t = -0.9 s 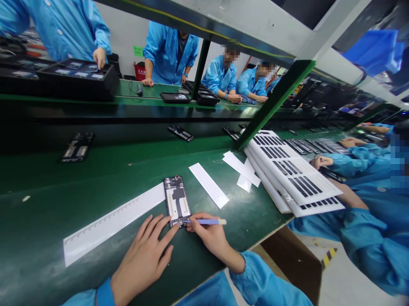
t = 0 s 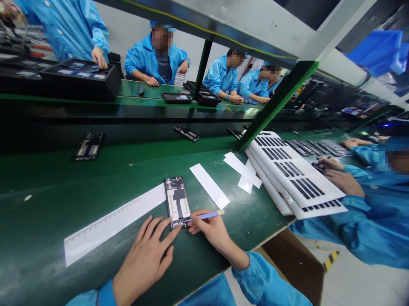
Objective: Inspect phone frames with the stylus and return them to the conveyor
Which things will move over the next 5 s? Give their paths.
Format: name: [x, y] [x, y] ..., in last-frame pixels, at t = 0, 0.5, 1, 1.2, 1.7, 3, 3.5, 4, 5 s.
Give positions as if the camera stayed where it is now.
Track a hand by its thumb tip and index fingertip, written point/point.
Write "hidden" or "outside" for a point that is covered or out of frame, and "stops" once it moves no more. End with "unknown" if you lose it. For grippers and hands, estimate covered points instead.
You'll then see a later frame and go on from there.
purple stylus: [206, 216] [208, 222] [207, 225] [206, 233] [199, 223] hidden [182, 190] [241, 185] [242, 195]
black phone frame: [178, 202] [178, 202] [178, 202] [178, 202] [177, 204] [177, 130] stops
black phone frame: [187, 133] [187, 133] [187, 133] [187, 133] [187, 133] [196, 130] [174, 187] [177, 193] [175, 199]
left hand: [167, 244]/[182, 226] [167, 245]/[181, 226] [167, 244]/[180, 226] [168, 244]/[181, 225] [170, 243]/[174, 221] unknown
right hand: [191, 216]/[190, 217] [192, 221]/[190, 222] [190, 224]/[187, 226] [188, 230]/[184, 231] [187, 216]/[187, 210] [195, 134]/[203, 130] [173, 197]/[179, 186] [234, 181]/[226, 185] [229, 195]/[225, 195]

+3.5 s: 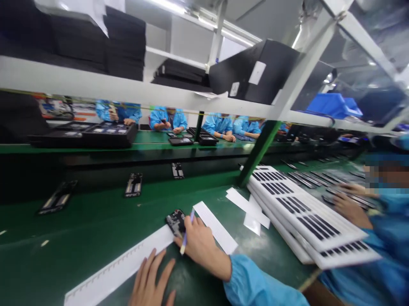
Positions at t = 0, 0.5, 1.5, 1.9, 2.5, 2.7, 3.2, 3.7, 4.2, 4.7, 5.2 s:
purple stylus: [188, 231] [246, 225] [249, 237] [250, 237] [250, 234] [239, 228] [191, 217] [189, 217] [158, 232] [166, 230] [166, 230]
black phone frame: [180, 227] [183, 234] [181, 241] stops
right hand: [179, 240]/[184, 226] [238, 220]/[231, 225] [236, 237]/[233, 238] [236, 237]/[234, 237] [238, 234]/[235, 234] [223, 225]/[220, 225] [179, 223]/[178, 222] [180, 221]/[179, 220] [148, 237]/[149, 237] [151, 241]/[153, 240] [151, 242]/[152, 239]

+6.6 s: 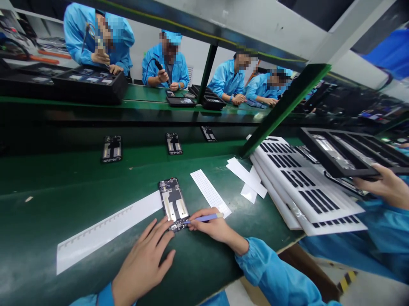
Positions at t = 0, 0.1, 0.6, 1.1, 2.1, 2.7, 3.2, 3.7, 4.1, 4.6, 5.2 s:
purple stylus: [206, 218] [206, 218] [205, 218] [203, 218] [208, 215] [171, 205] [180, 142] [193, 153] [195, 241] [245, 204] [243, 207]
black phone frame: [174, 204] [174, 204] [174, 204] [174, 204] [174, 204] [166, 197] [196, 143] stops
black phone frame: [174, 143] [174, 143] [174, 143] [174, 143] [174, 143] [174, 143] [190, 141] [187, 147] [168, 224] stops
left hand: [170, 249]/[175, 235] [170, 249]/[176, 232] [170, 248]/[178, 230] [169, 248]/[179, 229] [170, 248]/[177, 231] [156, 247]/[160, 246] unknown
right hand: [191, 222]/[188, 221] [191, 222]/[188, 221] [191, 222]/[188, 221] [191, 222]/[188, 217] [194, 214]/[190, 215] [165, 213]/[168, 194] [177, 140]/[183, 136] [187, 156]/[193, 150] [184, 233]/[187, 219] [231, 205]/[227, 202] [228, 205]/[228, 208]

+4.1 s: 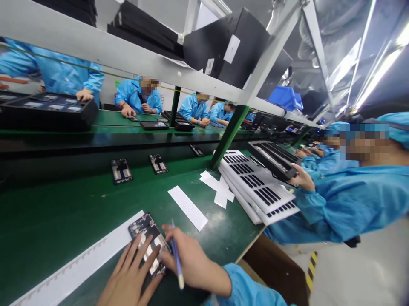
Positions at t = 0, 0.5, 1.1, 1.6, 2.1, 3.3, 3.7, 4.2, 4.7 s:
purple stylus: [176, 256] [217, 211] [216, 214] [217, 214] [217, 214] [161, 218] [126, 224] [130, 221] [129, 220]
left hand: [156, 275]/[160, 246] [191, 248]/[193, 225] [205, 247]/[203, 224] [205, 246]/[203, 224] [206, 247]/[204, 224] [142, 258]/[140, 232] [95, 265]/[98, 248] [96, 266]/[101, 253] [96, 265]/[101, 252]
right hand: [165, 250]/[168, 236] [206, 213]/[203, 212] [204, 215]/[205, 218] [204, 215]/[205, 218] [206, 214]/[206, 216] [147, 225]/[149, 227] [109, 235]/[114, 236] stops

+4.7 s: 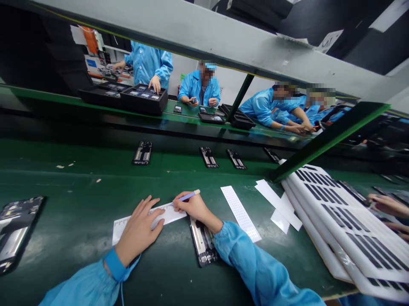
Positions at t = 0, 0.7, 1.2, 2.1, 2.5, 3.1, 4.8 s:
purple stylus: [187, 196] [224, 220] [242, 257] [241, 256] [239, 254] [238, 257] [230, 157]
black phone frame: [208, 156] [208, 156] [208, 156] [208, 156] [208, 156] [208, 156] [237, 154]
left hand: [161, 219]/[164, 212] [171, 230]/[177, 222] [196, 270]/[208, 263] [195, 270]/[213, 258] [198, 268]/[214, 258] [200, 270]/[209, 261] unknown
right hand: [173, 202]/[174, 202] [206, 218]/[205, 219] [223, 254]/[220, 257] [222, 254]/[219, 257] [222, 255]/[219, 249] [220, 258]/[217, 258] [226, 155]/[233, 152]

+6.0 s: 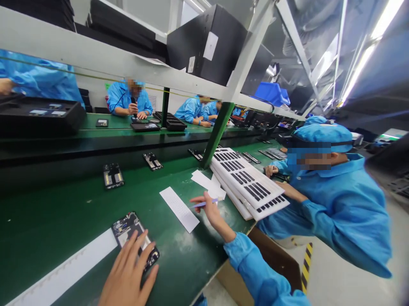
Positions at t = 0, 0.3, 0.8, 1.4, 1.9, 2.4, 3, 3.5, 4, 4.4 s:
purple stylus: [204, 204] [207, 208] [206, 211] [206, 214] [206, 214] [207, 213] [205, 213] [209, 211] [146, 212] [146, 214]
left hand: [153, 266]/[154, 244] [186, 246]/[188, 228] [194, 244]/[192, 226] [194, 244]/[192, 226] [193, 244]/[191, 227] [194, 244]/[193, 227] [194, 245]/[192, 227] [198, 272]/[207, 254] [123, 253]/[118, 231] [123, 254]/[122, 233]
right hand: [203, 192]/[191, 201] [197, 211]/[195, 209] [198, 212]/[200, 211] [195, 216]/[195, 217] [194, 217]/[195, 219] [194, 217]/[194, 219] [193, 217]/[194, 219] [197, 212]/[197, 214] [128, 224]/[130, 224] [131, 228]/[131, 227]

